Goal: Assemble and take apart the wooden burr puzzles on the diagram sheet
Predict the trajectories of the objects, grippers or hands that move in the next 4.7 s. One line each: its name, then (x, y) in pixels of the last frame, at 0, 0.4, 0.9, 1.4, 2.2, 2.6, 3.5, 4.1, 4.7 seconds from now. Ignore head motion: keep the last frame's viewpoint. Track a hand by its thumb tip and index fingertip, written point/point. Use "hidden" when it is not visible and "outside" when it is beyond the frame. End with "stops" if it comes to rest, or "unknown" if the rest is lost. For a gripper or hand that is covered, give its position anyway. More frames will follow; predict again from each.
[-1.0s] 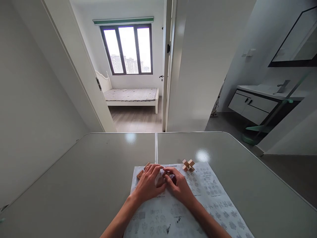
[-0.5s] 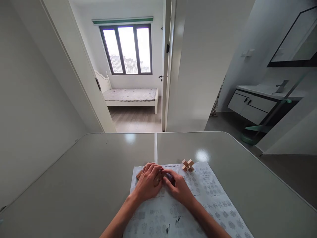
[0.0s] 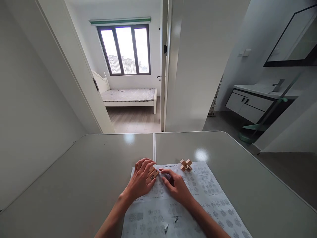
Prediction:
left hand: (153, 178)/(157, 165) (162, 183)/(167, 178) (165, 193)/(173, 188) (165, 193)/(172, 187) (165, 192)/(172, 187) (165, 192)/(172, 188) (165, 192)/(172, 187) (165, 192)/(173, 186) (167, 191)/(175, 182)
right hand: (163, 178)/(160, 174) (165, 178)/(161, 177) (168, 183)/(162, 181) (168, 185)/(162, 181) (169, 185)/(163, 181) (169, 185)/(162, 181) (168, 184)/(163, 178) (166, 177)/(167, 164) (166, 176)/(171, 161)

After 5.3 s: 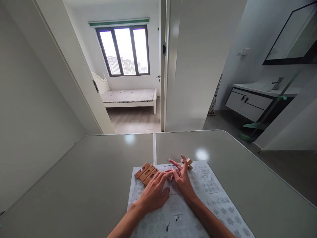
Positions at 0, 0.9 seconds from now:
notched wooden puzzle piece: (142, 171) (136, 168)
slotted wooden puzzle piece: (147, 173) (141, 171)
notched wooden puzzle piece: (151, 177) (144, 177)
left hand: (166, 189)/(175, 172) (163, 181)/(166, 169)

